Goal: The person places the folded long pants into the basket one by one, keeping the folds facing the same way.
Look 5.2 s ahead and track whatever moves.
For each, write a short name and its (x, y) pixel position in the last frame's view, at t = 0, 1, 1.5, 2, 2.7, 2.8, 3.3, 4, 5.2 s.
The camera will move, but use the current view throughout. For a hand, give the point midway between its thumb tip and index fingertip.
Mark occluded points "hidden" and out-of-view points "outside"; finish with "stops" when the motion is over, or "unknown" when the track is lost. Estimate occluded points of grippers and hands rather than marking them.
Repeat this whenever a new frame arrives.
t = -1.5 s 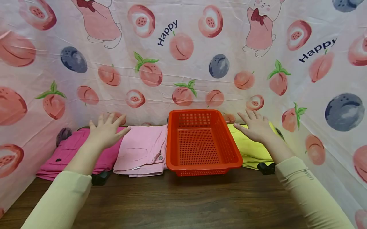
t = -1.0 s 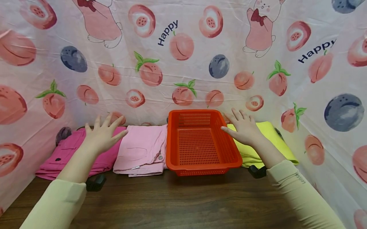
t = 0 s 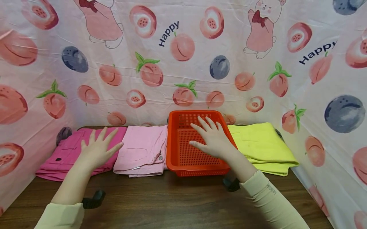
left hand: (115, 136) (117, 141) (118, 144) (122, 146) (123, 151) stops
right hand: (184, 133) (147, 143) (137, 147) (132, 155) (143, 163) (144, 163) (145, 160) (144, 156) (144, 157)

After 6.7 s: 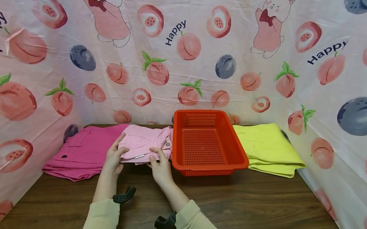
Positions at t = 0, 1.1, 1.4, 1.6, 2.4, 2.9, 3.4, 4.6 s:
light pink folded pants: (146, 144) (137, 139) (137, 136) (137, 135) (153, 132) (165, 134) (176, 137) (184, 132)
left hand: (122, 140) (111, 129) (108, 127) (109, 126) (120, 125) (125, 123) (144, 126) (152, 122)
right hand: (144, 152) (139, 147) (139, 145) (142, 144) (160, 139) (170, 137) (175, 140) (214, 125)

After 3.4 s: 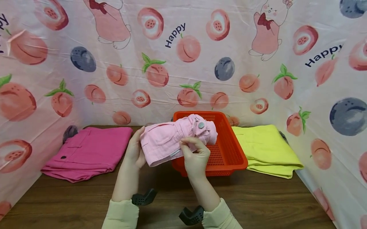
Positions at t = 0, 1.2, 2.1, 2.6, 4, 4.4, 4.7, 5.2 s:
light pink folded pants: (176, 137) (183, 132) (189, 137) (192, 139) (196, 141) (198, 142) (199, 141) (202, 134)
left hand: (144, 127) (152, 122) (160, 123) (166, 123) (170, 124) (173, 125) (174, 123) (176, 120)
right hand: (174, 141) (213, 127) (218, 127) (209, 136) (214, 128) (215, 131) (217, 130) (219, 125)

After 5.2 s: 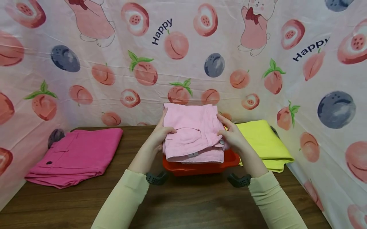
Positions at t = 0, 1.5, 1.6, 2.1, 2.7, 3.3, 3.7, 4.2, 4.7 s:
light pink folded pants: (193, 132) (196, 137) (196, 137) (195, 142) stops
left hand: (166, 119) (172, 127) (172, 127) (176, 131) (176, 134) (185, 152) (182, 153) stops
right hand: (210, 123) (210, 130) (209, 131) (206, 136) (204, 141) (195, 152) (199, 152) stops

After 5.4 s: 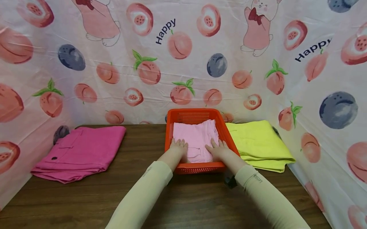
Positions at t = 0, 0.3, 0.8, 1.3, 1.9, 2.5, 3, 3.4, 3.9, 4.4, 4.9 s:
right hand: (201, 153) (201, 154) (200, 154) (200, 154) (199, 150) (202, 145) (206, 142) (213, 139) (222, 139) (233, 141) (243, 145)

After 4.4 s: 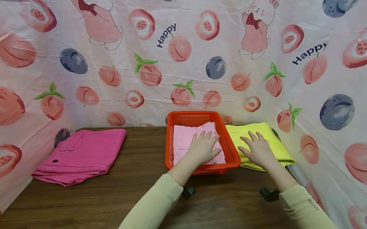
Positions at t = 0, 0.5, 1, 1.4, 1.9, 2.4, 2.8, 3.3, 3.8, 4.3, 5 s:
left hand: (213, 143) (225, 144) (238, 149) (250, 155) (260, 162) (259, 159) (250, 160) (246, 159) (245, 158) (246, 158) (252, 161)
right hand: (233, 143) (243, 147) (251, 151) (257, 153) (266, 153) (267, 150) (271, 146) (271, 148) (272, 150) stops

